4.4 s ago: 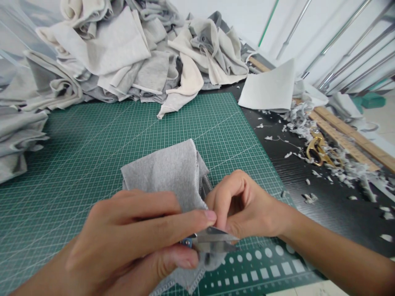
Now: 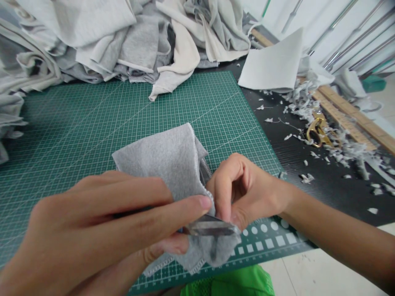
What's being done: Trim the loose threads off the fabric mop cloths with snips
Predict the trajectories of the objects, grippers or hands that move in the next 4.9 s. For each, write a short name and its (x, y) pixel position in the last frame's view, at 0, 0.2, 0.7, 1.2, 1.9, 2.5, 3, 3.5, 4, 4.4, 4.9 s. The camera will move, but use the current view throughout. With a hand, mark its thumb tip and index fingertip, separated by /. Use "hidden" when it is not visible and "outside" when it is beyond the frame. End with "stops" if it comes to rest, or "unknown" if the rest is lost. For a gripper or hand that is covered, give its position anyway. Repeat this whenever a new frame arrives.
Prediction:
blue-handled thread snips: (193, 228) (193, 227) (193, 227) (188, 220) (194, 229) (193, 227) (191, 226) (186, 218) (187, 223) (189, 221) (192, 226)
left hand: (169, 238)/(202, 209) (169, 237)/(203, 207) (164, 232)/(205, 209) (175, 225)/(204, 201) (174, 233)/(206, 205) (163, 228)/(202, 206) (172, 226)/(204, 204) (176, 223)/(201, 198) (174, 230)/(204, 202) (177, 225)/(204, 199) (177, 230)/(205, 203)

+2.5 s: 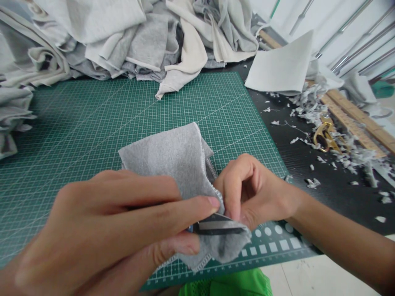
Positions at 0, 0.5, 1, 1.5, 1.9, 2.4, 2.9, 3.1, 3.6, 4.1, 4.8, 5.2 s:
blue-handled thread snips: (202, 227) (200, 226) (195, 217) (197, 223) (199, 221) (202, 225) (210, 229) (210, 228) (208, 231) stops
left hand: (171, 226)/(211, 206) (181, 225)/(214, 204) (185, 222)/(209, 198) (184, 228)/(213, 203) (186, 224)/(213, 199) (186, 229)/(214, 204) (176, 228)/(217, 213) (174, 227)/(214, 210) (181, 231)/(214, 216) (170, 223)/(214, 212) (179, 231)/(214, 219) (188, 235)/(218, 214)
right hand: (257, 244)/(233, 223) (260, 247)/(234, 222) (258, 248)/(236, 220) (250, 241)/(238, 217) (245, 236)/(235, 216) (258, 246)/(234, 219) (253, 247)/(231, 224) (252, 250)/(232, 222) (256, 252)/(235, 225) (252, 253)/(230, 225) (247, 249)/(229, 224) (259, 252)/(230, 224)

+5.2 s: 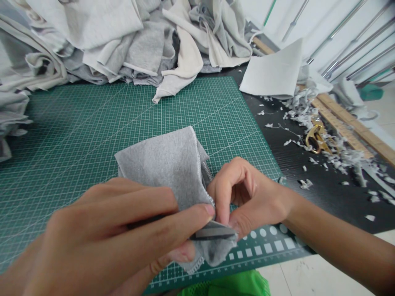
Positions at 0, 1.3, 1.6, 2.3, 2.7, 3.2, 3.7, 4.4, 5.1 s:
gray fabric mop cloth: (173, 181) (172, 183) (172, 183) (173, 184) (173, 185) (173, 185) (172, 186) (174, 186) (166, 228)
left hand: (181, 237)/(211, 216) (174, 244)/(205, 214) (176, 240)/(208, 217) (179, 241)/(207, 218) (175, 239)/(206, 220) (178, 241)/(209, 224) (168, 243)/(204, 223) (166, 242)/(201, 218) unknown
right hand: (247, 251)/(222, 225) (253, 255)/(226, 229) (260, 254)/(226, 230) (254, 256)/(223, 229) (249, 259)/(221, 230) (248, 259)/(218, 231) (245, 258)/(218, 231) (226, 250)/(218, 234) (226, 248)/(220, 229)

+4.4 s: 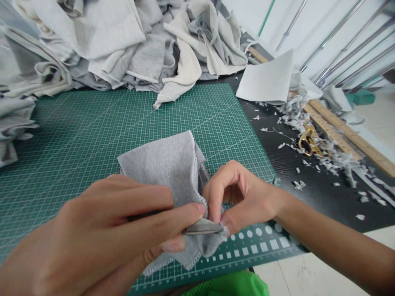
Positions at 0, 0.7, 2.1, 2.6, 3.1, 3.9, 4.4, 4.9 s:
gray fabric mop cloth: (174, 185) (167, 223) (147, 225) (145, 232) (137, 240) (141, 229) (142, 227) (143, 225)
blue-handled thread snips: (190, 229) hidden outside outside outside outside outside outside
right hand: (220, 241)/(213, 228) (221, 240)/(215, 223) (217, 272)/(210, 265) (237, 255)/(238, 265) (249, 263)/(244, 261) (216, 259)/(215, 277) (225, 246)/(226, 256) (227, 246)/(237, 263)

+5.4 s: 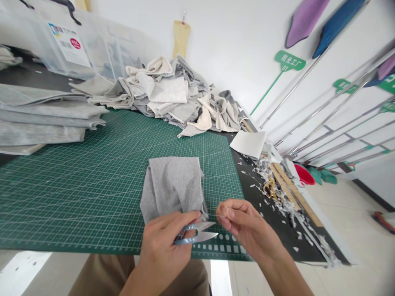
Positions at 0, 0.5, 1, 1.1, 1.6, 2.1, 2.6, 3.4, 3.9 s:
blue-handled thread snips: (193, 234) (185, 241) (200, 258) (202, 259) (207, 232) (208, 231) (208, 230) (209, 235) (210, 234)
left hand: (188, 223)/(201, 217) (190, 235)/(197, 221) (198, 254)/(209, 260) (201, 251)/(211, 259) (209, 232)/(213, 239) (215, 227)/(218, 233) (215, 229)/(217, 233) (214, 231)/(217, 236) (215, 231)/(218, 237)
right hand: (225, 209)/(228, 223) (228, 215)/(230, 229) (234, 233)/(233, 248) (234, 237)/(233, 249) (233, 246)/(230, 256) (233, 247)/(231, 260) (232, 246)/(231, 259) (233, 250)/(233, 266) (232, 251)/(231, 266)

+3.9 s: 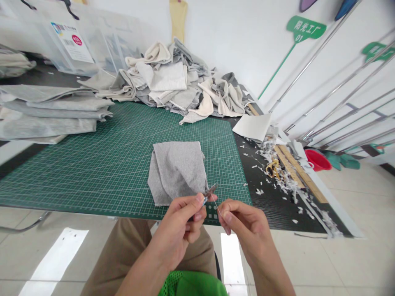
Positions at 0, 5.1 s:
gray fabric mop cloth: (178, 173) (168, 176)
right hand: (224, 212)/(223, 223) (204, 185)/(174, 175)

